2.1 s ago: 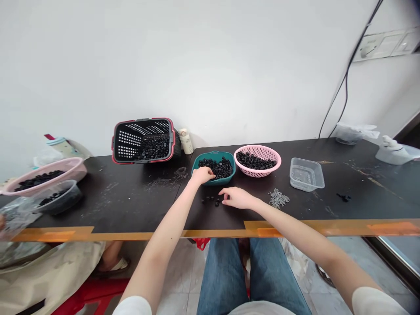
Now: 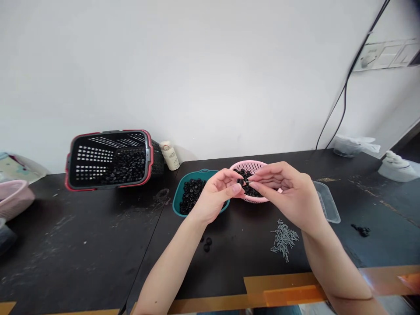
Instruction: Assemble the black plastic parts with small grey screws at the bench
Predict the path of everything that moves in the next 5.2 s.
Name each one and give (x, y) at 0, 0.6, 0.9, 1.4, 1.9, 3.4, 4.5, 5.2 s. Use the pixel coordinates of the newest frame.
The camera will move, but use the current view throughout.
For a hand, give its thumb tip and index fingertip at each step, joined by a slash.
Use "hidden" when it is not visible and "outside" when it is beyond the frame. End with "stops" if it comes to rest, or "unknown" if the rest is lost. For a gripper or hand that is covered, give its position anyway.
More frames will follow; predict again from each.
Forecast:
small black plastic disc: (241, 182) (244, 185) (246, 186) (240, 177) (234, 172) (244, 187) (240, 198) (238, 197)
small grey screw: (247, 181) (246, 185) (247, 187) (241, 176) (236, 171) hidden hidden hidden
round black plastic cap: hidden hidden hidden hidden (248, 189) (250, 186) (244, 198) (241, 197)
left hand: (242, 185)/(240, 181) (247, 190)/(245, 184) (247, 185)/(245, 187) (241, 175)/(242, 179) (231, 171)/(235, 171) (246, 191)/(241, 187) (259, 213)/(228, 201) (243, 204)/(245, 191)
right hand: (254, 186)/(257, 178) (259, 189)/(260, 195) (251, 188)/(256, 183) (254, 178)/(254, 174) (249, 192)/(247, 190) (250, 195)/(266, 180) (248, 203)/(248, 191) (246, 201)/(245, 191)

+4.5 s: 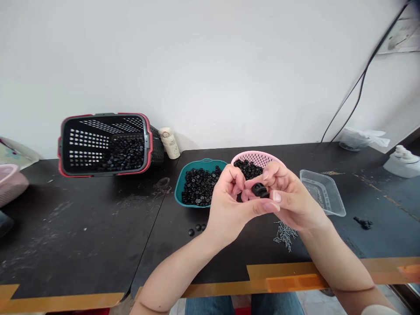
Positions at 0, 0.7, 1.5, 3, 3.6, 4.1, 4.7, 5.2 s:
small black plastic disc: (257, 190) (261, 188) (270, 193) (249, 196) (219, 233) (212, 243) stops
round black plastic cap: (262, 191) (265, 188) (275, 193) (252, 196) (220, 233) (212, 243) stops
left hand: (283, 208)/(242, 192) (260, 197)/(265, 183) (274, 207)/(271, 189) (259, 206)/(260, 191) (216, 194)/(212, 192) (216, 195)/(213, 194) (224, 180)/(219, 183) (231, 182)/(230, 175)
right hand: (268, 196)/(265, 183) (263, 193)/(264, 183) (267, 197)/(272, 184) (250, 195)/(241, 195) (231, 223)/(232, 227) (214, 245)/(215, 240) (268, 203)/(266, 204) (280, 220)/(281, 223)

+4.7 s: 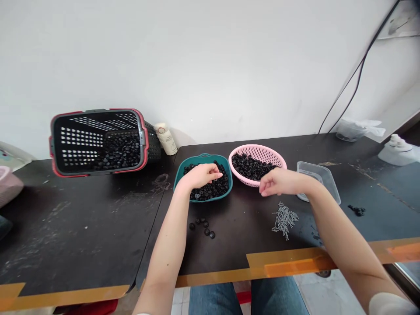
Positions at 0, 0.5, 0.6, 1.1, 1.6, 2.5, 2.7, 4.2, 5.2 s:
small black plastic disc: hidden (224, 169) (231, 169) (235, 171) (241, 182) (248, 175) (249, 169) (235, 151) (247, 165)
small grey screw: hidden (273, 211) (270, 207) (262, 168) (248, 181) (253, 176) (251, 169) (237, 151) hidden
round black plastic cap: hidden hidden hidden hidden hidden hidden hidden (243, 160) (254, 162)
left hand: (222, 174)/(217, 178) (229, 176)/(228, 169) (234, 175)/(234, 167) (243, 178)/(237, 166) (256, 196)/(248, 181) (250, 179)/(258, 173) (251, 170)/(255, 166) (233, 150)/(235, 149) (251, 172)/(248, 163)
right hand: (265, 195)/(264, 196) (277, 211)/(278, 213) (273, 207)/(275, 210) (268, 173)/(265, 169) (260, 185)/(268, 189) (265, 178)/(271, 187) (259, 173)/(262, 170) (248, 163)/(240, 155) (259, 163)/(261, 153)

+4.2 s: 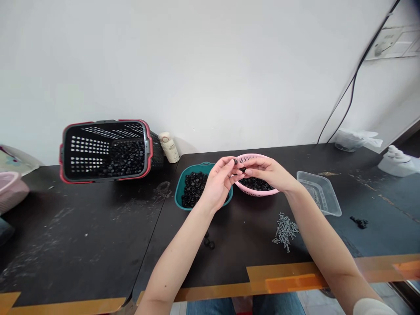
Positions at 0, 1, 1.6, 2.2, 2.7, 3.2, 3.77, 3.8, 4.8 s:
small black plastic disc: (236, 162) (246, 175) (247, 178) (249, 182) (251, 187) (254, 191) (255, 194) (255, 194) (258, 197)
round black plastic cap: (243, 170) (252, 173) (248, 175) (253, 182) (254, 188) (258, 191) (259, 194) (258, 194) (261, 197)
left hand: (233, 161)/(235, 160) (250, 182)/(247, 174) (256, 187)/(241, 172) (262, 196)/(257, 176) (253, 193)/(255, 184) (262, 199)/(259, 189) (261, 201)/(264, 187) (261, 202)/(265, 187) (264, 205)/(269, 189)
right hand: (248, 173)/(240, 165) (258, 174)/(259, 164) (254, 175)/(257, 172) (257, 178)/(257, 177) (255, 198)/(252, 183) (263, 190)/(256, 182) (264, 194)/(266, 188) (264, 194)/(267, 188) (262, 200)/(270, 186)

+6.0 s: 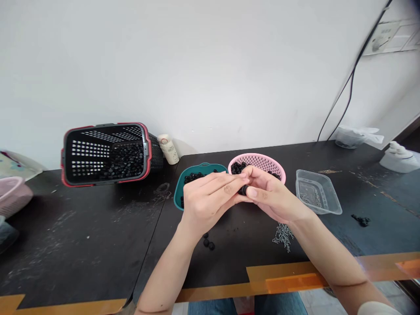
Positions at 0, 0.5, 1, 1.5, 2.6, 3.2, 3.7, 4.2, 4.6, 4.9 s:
small black plastic disc: (243, 190) (238, 191) (228, 187) (229, 188) (212, 249) stops
round black plastic cap: (245, 190) (240, 191) (230, 187) (230, 188) (212, 249) stops
small grey screw: hidden hidden hidden hidden hidden hidden (283, 213) (266, 188) (245, 194) (250, 199)
left hand: (248, 197)/(253, 185) (243, 199)/(248, 182) (233, 191)/(238, 180) (219, 185)/(222, 181) (219, 180)/(216, 184) (230, 183)/(229, 182) (229, 183)/(228, 184) (252, 204)/(240, 194) (250, 205)/(239, 196) (254, 209)/(242, 200)
right hand: (248, 192)/(243, 182) (242, 193)/(242, 202) (233, 186)/(225, 188) (232, 189)/(228, 191) (250, 222)/(249, 223) (285, 210)/(283, 213) (286, 213)/(286, 216) (273, 189)/(276, 188) (253, 196)/(261, 195) (259, 200)/(266, 201)

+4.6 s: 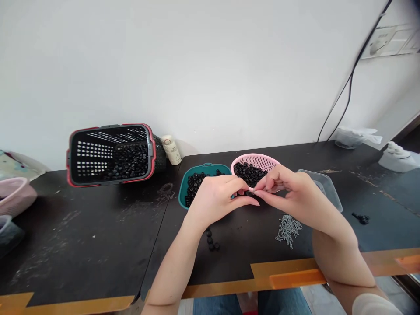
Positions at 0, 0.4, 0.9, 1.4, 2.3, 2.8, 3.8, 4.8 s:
small black plastic disc: (247, 193) (251, 196) (254, 204) (254, 201) (252, 188) (250, 173) (242, 165) (255, 183)
small grey screw: (252, 192) (257, 196) (260, 204) (259, 200) (255, 188) (253, 174) (244, 163) hidden
left hand: (257, 201)/(246, 194) (261, 206)/(248, 197) (265, 216)/(251, 205) (266, 212)/(250, 203) (260, 193)/(255, 192) (251, 172)/(250, 170) (239, 165)/(242, 165) (259, 189)/(260, 180)
right hand: (260, 193)/(268, 192) (265, 197)/(272, 197) (270, 203)/(280, 207) (271, 200)/(279, 207) (263, 188)/(279, 192) (258, 175)/(275, 177) (256, 188)/(257, 190) (266, 185)/(264, 174)

